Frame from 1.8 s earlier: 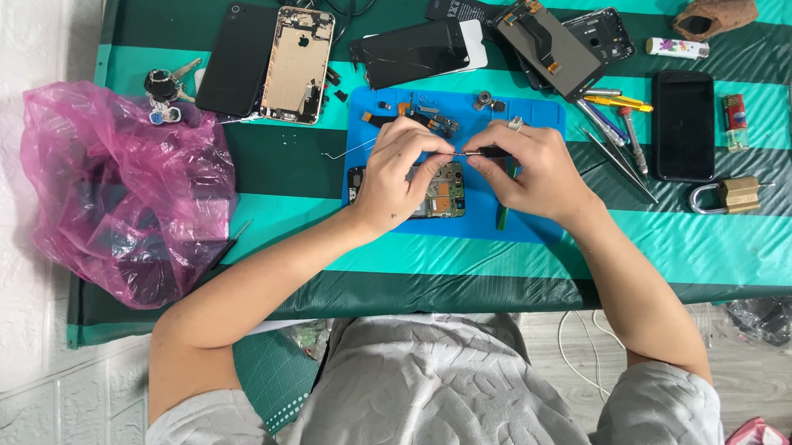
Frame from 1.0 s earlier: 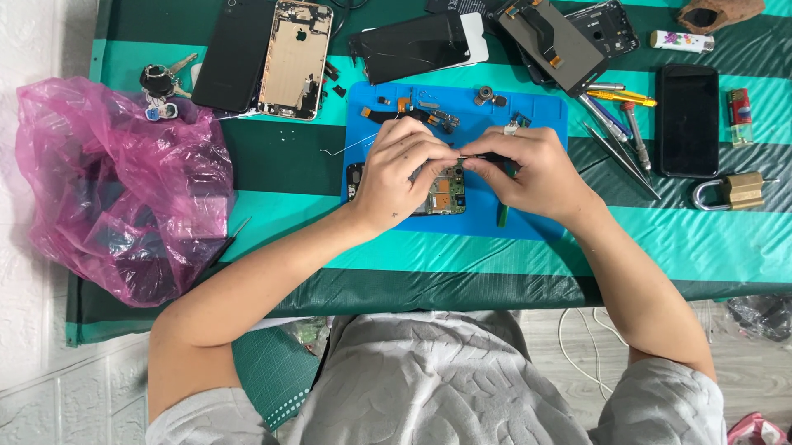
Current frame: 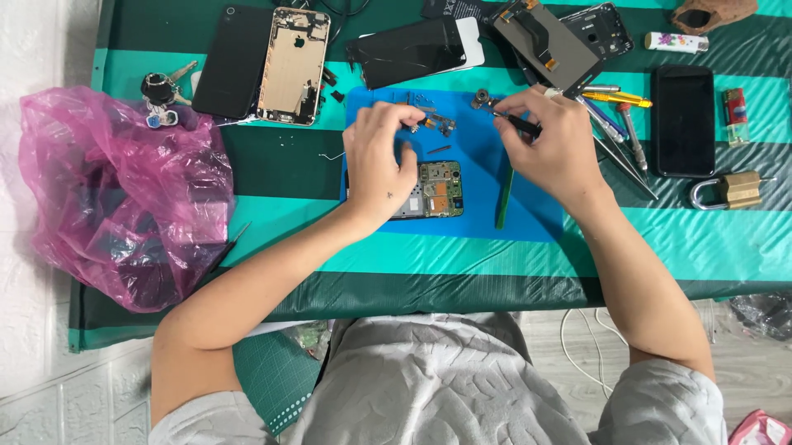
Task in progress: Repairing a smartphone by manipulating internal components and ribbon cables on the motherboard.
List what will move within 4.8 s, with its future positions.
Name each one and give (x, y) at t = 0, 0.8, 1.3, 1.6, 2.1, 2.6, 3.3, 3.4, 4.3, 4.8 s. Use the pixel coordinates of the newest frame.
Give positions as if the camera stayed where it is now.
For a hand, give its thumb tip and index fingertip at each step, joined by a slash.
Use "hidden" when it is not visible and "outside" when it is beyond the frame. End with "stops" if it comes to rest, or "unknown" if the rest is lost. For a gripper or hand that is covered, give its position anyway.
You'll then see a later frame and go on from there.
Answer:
black precision screwdriver: (521, 124) (491, 148) (489, 150) (483, 158) (484, 158) (487, 151) stops
left hand: (401, 148)/(422, 122) (441, 155)/(446, 113) (444, 157)/(453, 121) (450, 165)/(464, 133) (451, 164)/(465, 142) (450, 157)/(459, 146) stops
right hand: (502, 116)/(497, 109) (471, 149)/(465, 150) (469, 151)/(463, 149) (466, 164)/(458, 158) (466, 156)/(461, 156) (463, 149)/(462, 151) (469, 147)/(470, 143) (467, 163)/(472, 135) (469, 154)/(475, 146) (464, 152)/(465, 148)

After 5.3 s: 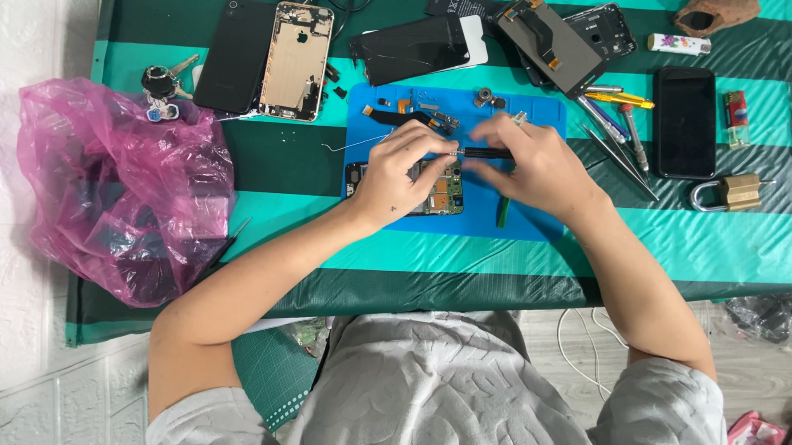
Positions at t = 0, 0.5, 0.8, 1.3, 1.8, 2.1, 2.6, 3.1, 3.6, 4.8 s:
black precision screwdriver: (488, 153) (486, 153) (486, 153) (486, 158) (489, 161) (492, 141) (488, 147) (495, 129) (474, 141) (476, 144)
small metal screwdriver bit: hidden hidden hidden hidden hidden (454, 155) (471, 174) (465, 168) (460, 162) (458, 162)
left hand: (451, 155)/(459, 150) (452, 154)/(461, 151) (451, 153)/(459, 149) (452, 158)/(454, 158) (449, 158)/(453, 158) (455, 159)/(454, 155) (441, 168)/(461, 156) (455, 217)/(450, 158) (458, 219)/(452, 166) (463, 219)/(451, 163)
right hand: (470, 165)/(472, 139) (470, 155)/(474, 151) (470, 158)/(475, 149) (468, 161)/(464, 155) (466, 164)/(461, 160) (483, 154)/(494, 132) (479, 146)/(485, 113) (485, 131)/(476, 103) (466, 146)/(470, 116) (469, 142)/(478, 115)

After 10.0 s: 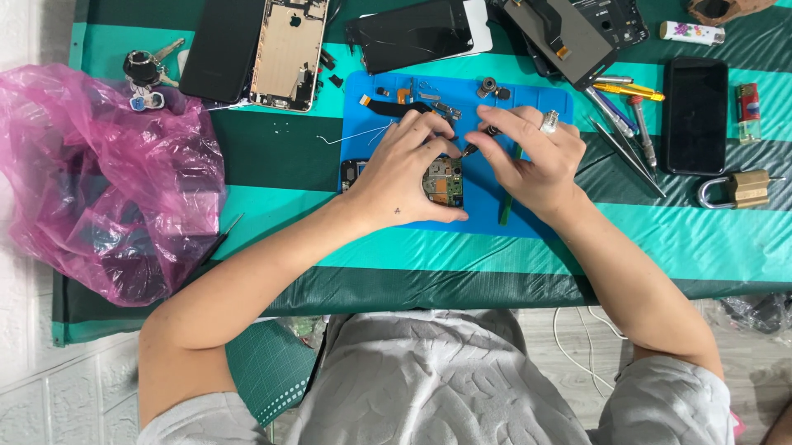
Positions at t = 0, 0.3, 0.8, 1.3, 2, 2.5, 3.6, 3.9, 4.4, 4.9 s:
black precision screwdriver: (478, 141) (477, 140) (479, 140) (480, 141) (492, 133) (522, 112) (519, 127) (520, 128) (518, 176) (542, 228)
opened smartphone with exposed motherboard: (403, 183) (403, 182) (403, 183) (404, 183) (403, 184) (404, 186) (406, 185) (406, 185) (424, 189) (452, 260)
small metal screwdriver bit: (459, 157) (459, 158) (459, 158) (460, 158) (470, 156) (499, 153) (516, 170) (517, 171) (543, 208) (578, 255)
left hand: (464, 214)/(454, 160) (464, 213)/(454, 160) (465, 214)/(453, 160) (457, 222)/(448, 161) (455, 224)/(449, 155) (460, 216)/(459, 154) (462, 205)/(466, 156) (462, 204)/(466, 156) (475, 215)/(459, 130) (478, 232)/(495, 180)
right hand: (474, 132)/(483, 108) (474, 131)/(482, 110) (475, 130)/(484, 107) (474, 132)/(484, 109) (480, 118)/(496, 96) (535, 74)/(530, 65) (518, 84)/(506, 79) (519, 84)/(505, 79) (479, 143)/(474, 144) (503, 215)/(507, 206)

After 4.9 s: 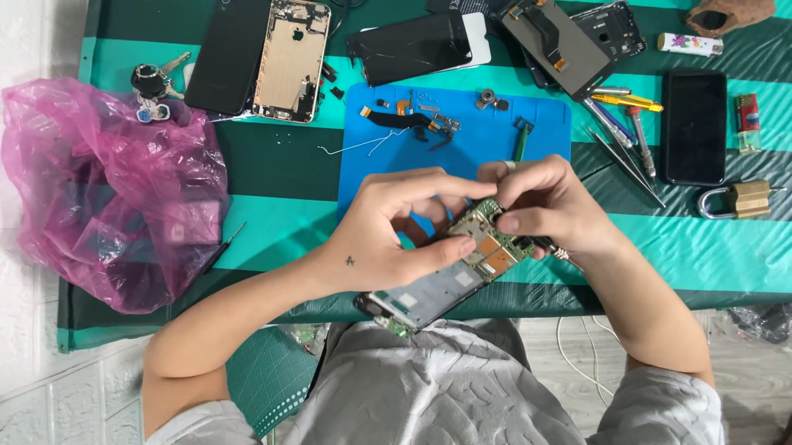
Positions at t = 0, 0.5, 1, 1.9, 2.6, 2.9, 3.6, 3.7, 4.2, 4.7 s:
black precision screwdriver: (540, 239) (540, 247) (538, 225) (492, 141) (486, 149) (483, 150) (475, 151) (475, 154) (506, 133) (484, 186)
opened smartphone with exposed motherboard: (449, 269) (449, 274) (452, 248) (416, 201) (410, 203) stops
small metal screwdriver bit: (575, 266) (571, 269) (562, 250) hidden (459, 169) (459, 169) (455, 169) (454, 170) (451, 170) hidden
left hand: (474, 243)/(491, 192) (476, 253)/(490, 206) (475, 230)/(489, 182) (447, 230)/(448, 170) (442, 231)/(445, 174) (442, 230)/(445, 175) (444, 234)/(447, 177) (443, 234)/(446, 177) (460, 184)/(446, 174) (450, 169)/(438, 176)
right hand: (500, 225)/(505, 216) (507, 238)/(503, 223) (506, 205)/(501, 202) (477, 159)/(491, 105) (475, 165)/(499, 111) (471, 165)/(490, 115) (463, 161)/(468, 123) (460, 162)/(465, 126) (486, 141)/(525, 117) (457, 185)/(453, 182)

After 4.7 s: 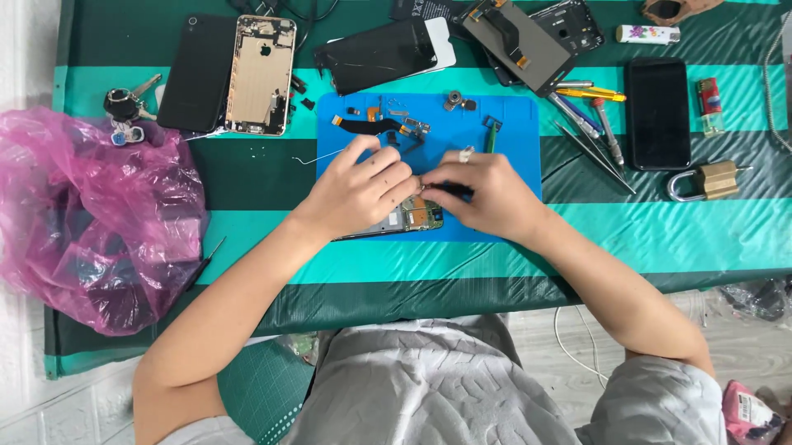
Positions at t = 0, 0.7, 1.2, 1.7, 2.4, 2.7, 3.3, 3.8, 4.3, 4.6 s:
black precision screwdriver: (450, 188) (443, 185) (448, 170) (432, 176) (421, 179) (409, 178) (394, 147) (387, 149) (393, 156) (387, 159)
small metal screwdriver bit: hidden hidden hidden hidden hidden hidden (436, 156) (435, 154) (445, 161) (452, 166)
left hand: (417, 173)/(405, 181) (413, 176)/(407, 183) (413, 166)/(420, 151) (429, 179)/(445, 143) (430, 194)/(400, 178) (431, 192)/(392, 179) (396, 146)/(405, 152) (390, 146)/(389, 144) (393, 153)/(393, 155) (381, 160)/(386, 146)
right hand: (424, 189)/(419, 186) (421, 182)/(423, 186) (434, 175)/(426, 170) (434, 175)/(431, 168) (432, 182)/(451, 187) (439, 178)/(464, 178) (452, 157)/(453, 161) (441, 160)/(438, 148) (457, 166)/(459, 155) (464, 168)/(462, 161)

